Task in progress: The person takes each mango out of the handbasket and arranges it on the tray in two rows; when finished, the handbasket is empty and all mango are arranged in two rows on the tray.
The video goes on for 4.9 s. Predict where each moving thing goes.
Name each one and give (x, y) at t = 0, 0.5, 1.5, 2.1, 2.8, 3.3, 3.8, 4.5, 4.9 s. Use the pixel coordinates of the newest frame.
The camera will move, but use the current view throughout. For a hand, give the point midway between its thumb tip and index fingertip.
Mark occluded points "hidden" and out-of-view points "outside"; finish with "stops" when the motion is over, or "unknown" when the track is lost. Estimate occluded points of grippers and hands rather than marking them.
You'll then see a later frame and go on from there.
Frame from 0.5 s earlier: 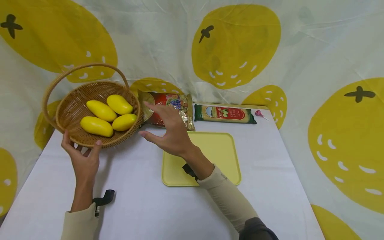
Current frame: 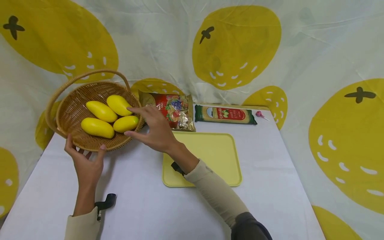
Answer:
yellow mango: (126, 124) (126, 124) (123, 124) (123, 126) (120, 128) (115, 122) (124, 119) (152, 119) (166, 127)
right hand: (129, 122) (121, 123) (123, 123) (127, 127) (122, 127) (118, 122) (129, 119) (158, 120) (172, 127)

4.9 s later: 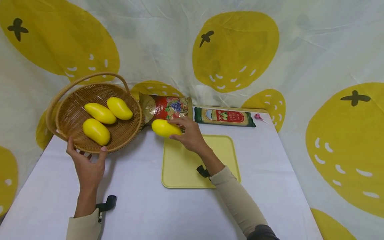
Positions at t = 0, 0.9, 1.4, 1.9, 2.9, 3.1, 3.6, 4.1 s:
yellow mango: (166, 129) (178, 140) stops
right hand: (172, 129) (183, 140) (182, 138) (159, 122) (118, 109) (114, 108) (112, 106) (118, 106)

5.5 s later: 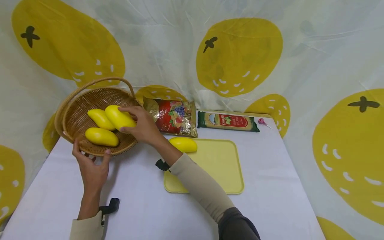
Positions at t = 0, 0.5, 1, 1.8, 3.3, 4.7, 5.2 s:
yellow mango: (120, 119) (135, 119) (156, 125) (193, 136) (218, 144) stops
right hand: (122, 118) (138, 119) (160, 126) (197, 137) (220, 145) (140, 126) (111, 125)

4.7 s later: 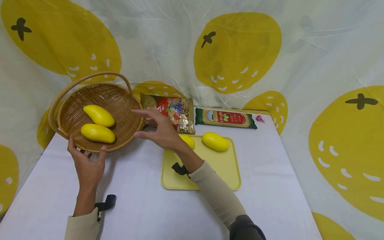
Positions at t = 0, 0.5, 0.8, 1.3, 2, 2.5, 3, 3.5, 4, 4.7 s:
yellow mango: (98, 133) (98, 133) (98, 133) (97, 133) (95, 136) (95, 137) (94, 135) (96, 127) (104, 120) (123, 125)
right hand: (137, 123) (107, 122) (98, 124) (95, 129) (94, 135) (94, 137) (93, 135) (95, 126) (104, 120) (123, 124)

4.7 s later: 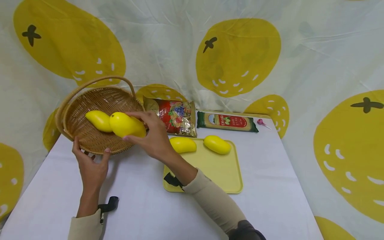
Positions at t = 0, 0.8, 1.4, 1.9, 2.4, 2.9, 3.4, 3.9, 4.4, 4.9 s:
yellow mango: (127, 126) (157, 140) (176, 153) (183, 161) (182, 164) stops
right hand: (127, 125) (157, 140) (177, 153) (184, 162) (183, 164) (181, 163) (170, 149) (148, 137) (126, 127) (108, 119)

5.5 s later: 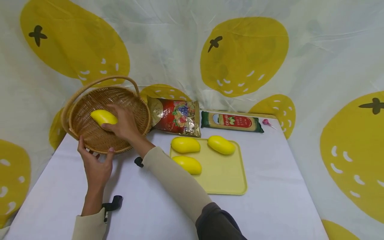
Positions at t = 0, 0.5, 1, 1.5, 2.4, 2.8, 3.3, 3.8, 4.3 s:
yellow mango: (105, 119) (104, 118) (103, 119) (101, 120) (104, 118) (116, 124) (132, 131) (149, 135) (173, 138)
right hand: (106, 114) (104, 114) (105, 118) (104, 118) (106, 117) (119, 123) (135, 130) (153, 135) (178, 138)

